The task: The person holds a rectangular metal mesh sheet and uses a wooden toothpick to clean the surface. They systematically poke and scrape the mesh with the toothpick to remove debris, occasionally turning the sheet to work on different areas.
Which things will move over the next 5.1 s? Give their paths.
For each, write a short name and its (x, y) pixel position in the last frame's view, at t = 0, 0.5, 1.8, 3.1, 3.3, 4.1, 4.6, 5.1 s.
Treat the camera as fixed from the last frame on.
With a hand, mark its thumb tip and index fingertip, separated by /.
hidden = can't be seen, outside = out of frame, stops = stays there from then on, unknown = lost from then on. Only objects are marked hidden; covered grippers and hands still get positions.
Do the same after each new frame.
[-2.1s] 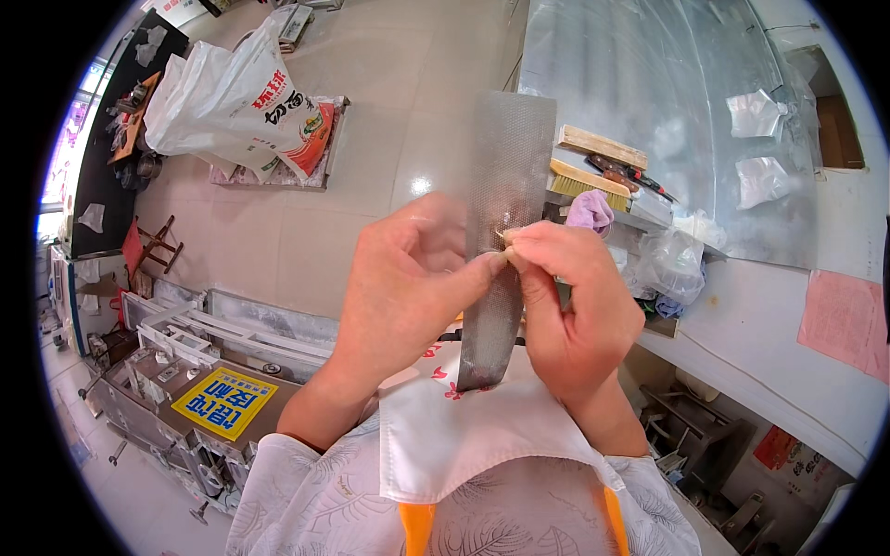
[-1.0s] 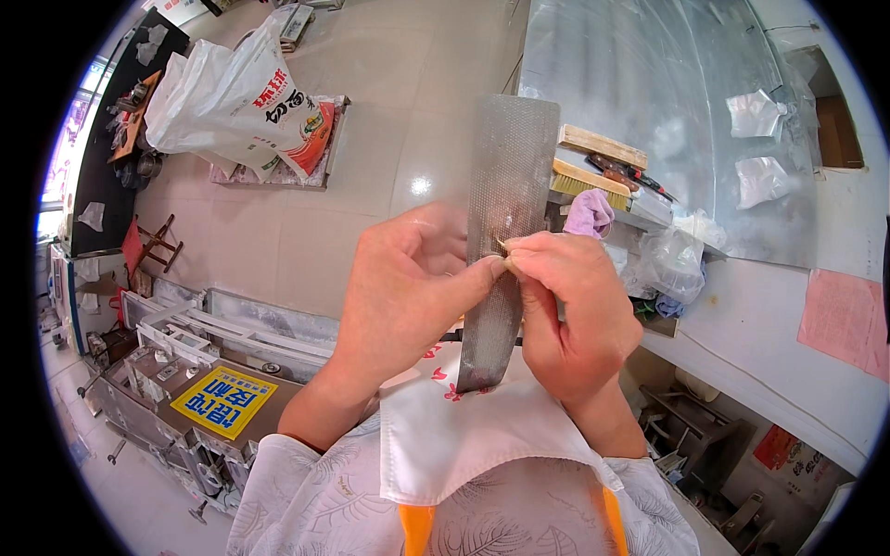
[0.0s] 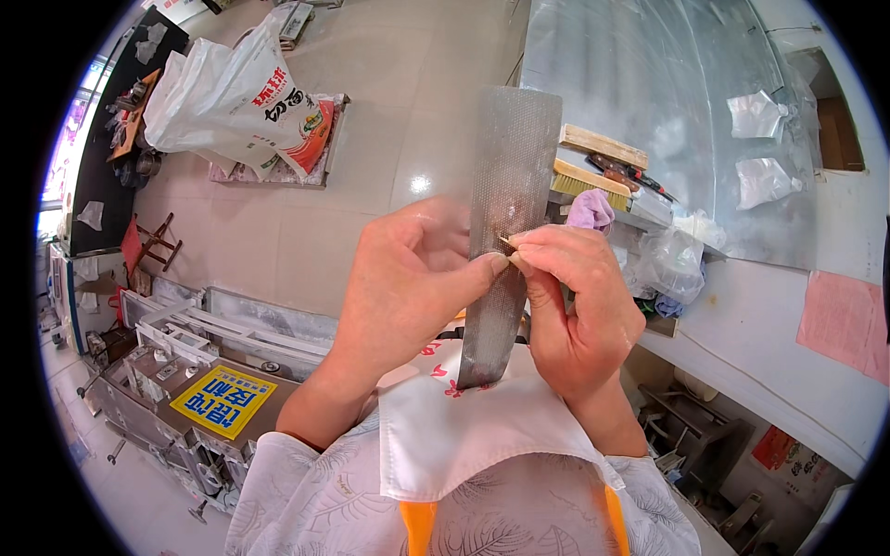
rectangular metal mesh sheet: (505, 232) (508, 226) (508, 218) (497, 213) (479, 181) (462, 160) (347, 146) (269, 306)
wooden toothpick: (508, 243) (510, 235) (518, 228) (584, 248) (541, 262) hidden hidden hidden
left hand: (498, 262)/(490, 234) (500, 257)/(494, 224) (494, 258)/(494, 219) (479, 263)/(477, 218) (468, 231)/(462, 192) (437, 82)/(424, 62) (360, 209)/(354, 179) (240, 328)/(220, 316)
right hand: (524, 262)/(533, 248) (530, 246)/(532, 240) (530, 244)/(540, 232) (583, 246)/(578, 228) (554, 253)/(543, 231) (513, 264)/(520, 256) (474, 237)/(482, 225) (410, 181)/(356, 202)

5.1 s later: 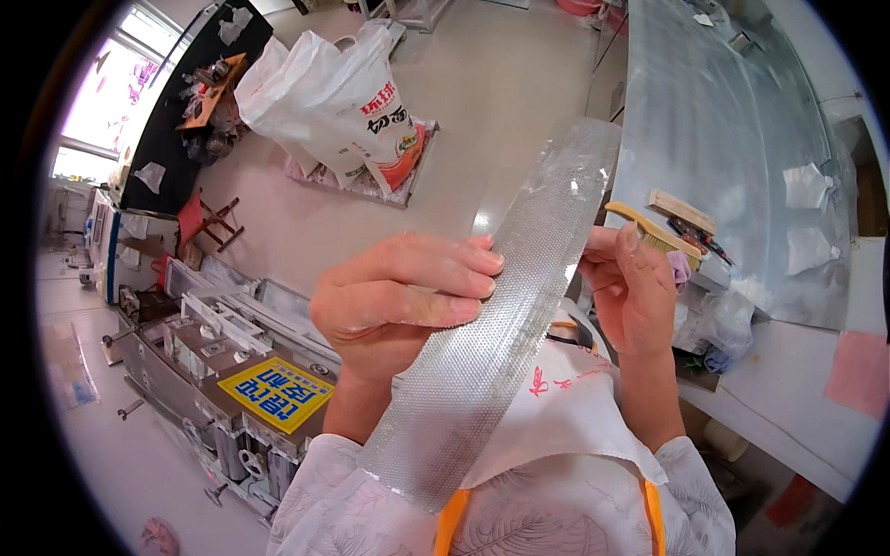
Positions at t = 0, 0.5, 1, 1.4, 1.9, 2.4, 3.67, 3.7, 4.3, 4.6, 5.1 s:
rectangular metal mesh sheet: (503, 306) (496, 204) (524, 55) (499, 24) (425, 40) (398, 50) (403, 17) stops
left hand: (487, 321)/(472, 306) (447, 275)/(453, 268) (492, 115)/(498, 107) (477, 76)/(489, 53) (395, 92)/(414, 65) (376, 103)/(387, 77) (369, 97)/(382, 80) (369, 97)/(383, 79) (374, 94)/(385, 76) stops
right hand: (630, 231)/(574, 235) (552, 173)/(534, 196) (554, 60)/(548, 73) (524, 31)/(524, 41) (437, 15)/(438, 23) (410, 25)/outside outside outside outside outside (428, 1)/outside

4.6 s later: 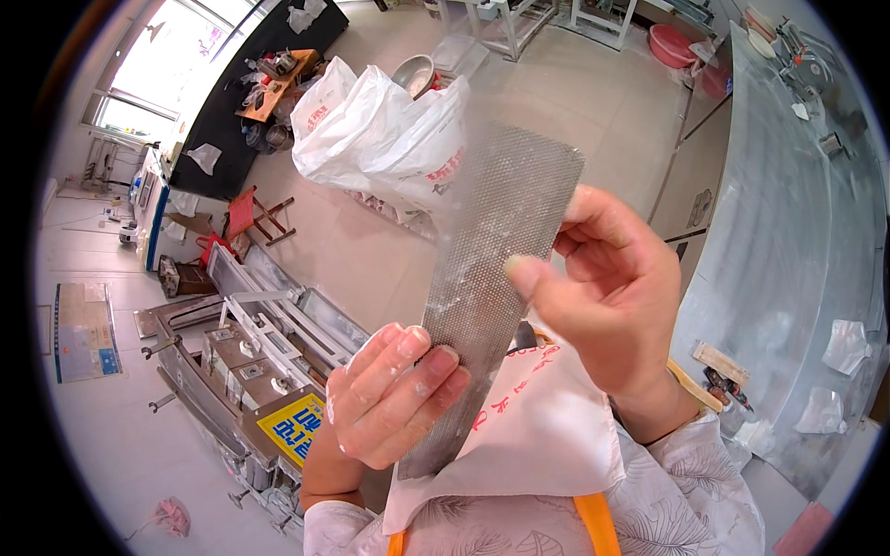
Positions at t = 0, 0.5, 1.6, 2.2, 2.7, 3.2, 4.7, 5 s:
rectangular metal mesh sheet: (481, 286) (482, 285) (413, 248) (499, 212) (525, 197) (494, 212) (494, 223) (496, 221)
wooden toothpick: hidden hidden hidden hidden hidden (611, 225) (506, 306) (507, 304)
left hand: (436, 368)/(447, 370) (439, 365)/(445, 369) (404, 254)/(416, 246) (499, 311)/(500, 296) (504, 335)/(511, 306) (491, 329)/(496, 290) (488, 352)/(492, 316) (490, 356)/(488, 305)
right hand: (510, 277)/(523, 224) (515, 284)/(519, 213) (536, 243)/(515, 227) (523, 242)/(519, 221) (541, 221)/(541, 201) (620, 215)/(616, 176) (536, 318)/(521, 310) (535, 321)/(522, 309)

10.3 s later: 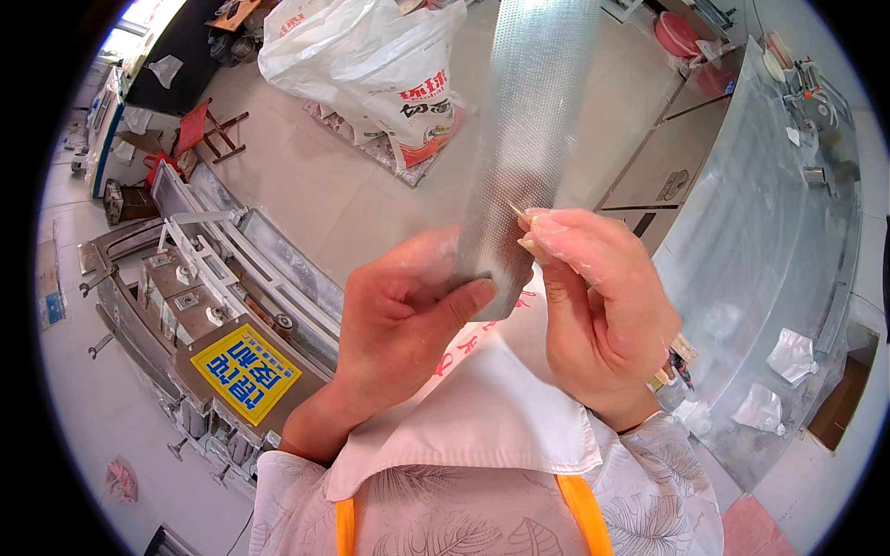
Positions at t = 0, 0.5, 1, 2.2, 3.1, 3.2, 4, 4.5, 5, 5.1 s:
rectangular metal mesh sheet: (528, 128) (526, 130) (527, 132) (520, 130) (518, 143) (522, 144) (531, 153) (539, 153) stops
wooden toothpick: (521, 215) (527, 225) (523, 226) (517, 229) (512, 247) (513, 251) (516, 268) (518, 270) (511, 267) (504, 265)
right hand: (538, 254)/(546, 230) (543, 263)/(551, 238) (538, 260)/(547, 237) (531, 256)/(543, 236) (529, 268)/(537, 256) (529, 271)/(537, 260) (532, 276)/(543, 270) (530, 275)/(546, 270) (532, 288)/(527, 274) (530, 291)/(525, 276)

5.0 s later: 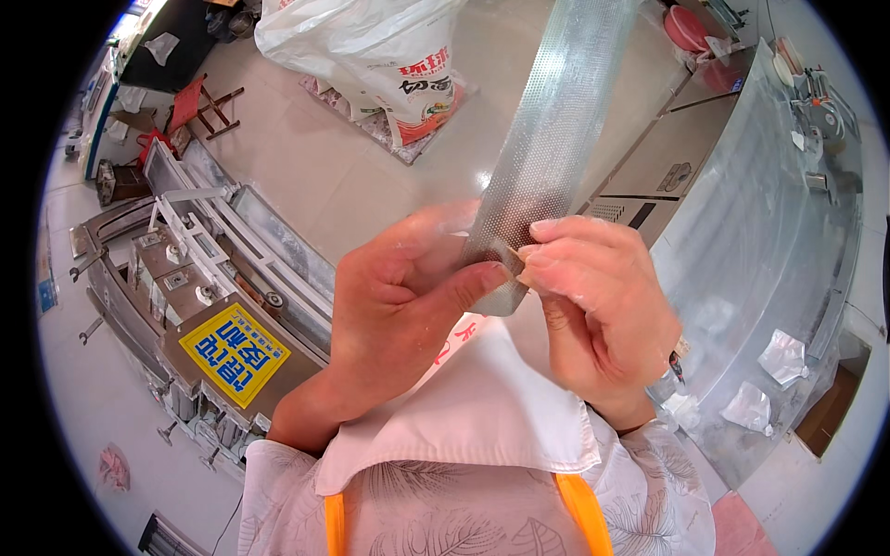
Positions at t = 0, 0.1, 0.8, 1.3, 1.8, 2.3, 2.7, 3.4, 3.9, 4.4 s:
wooden toothpick: (519, 254) (511, 252) (526, 249) (518, 249) (527, 246) (526, 245) (519, 244) (529, 237) stops
right hand: (538, 278)/(538, 264) (536, 281)/(535, 266) (542, 271)/(550, 259) (538, 282)/(537, 264) (540, 273)/(551, 260) (541, 270)/(549, 257) (539, 278)/(541, 259) (539, 262)/(554, 249) stops

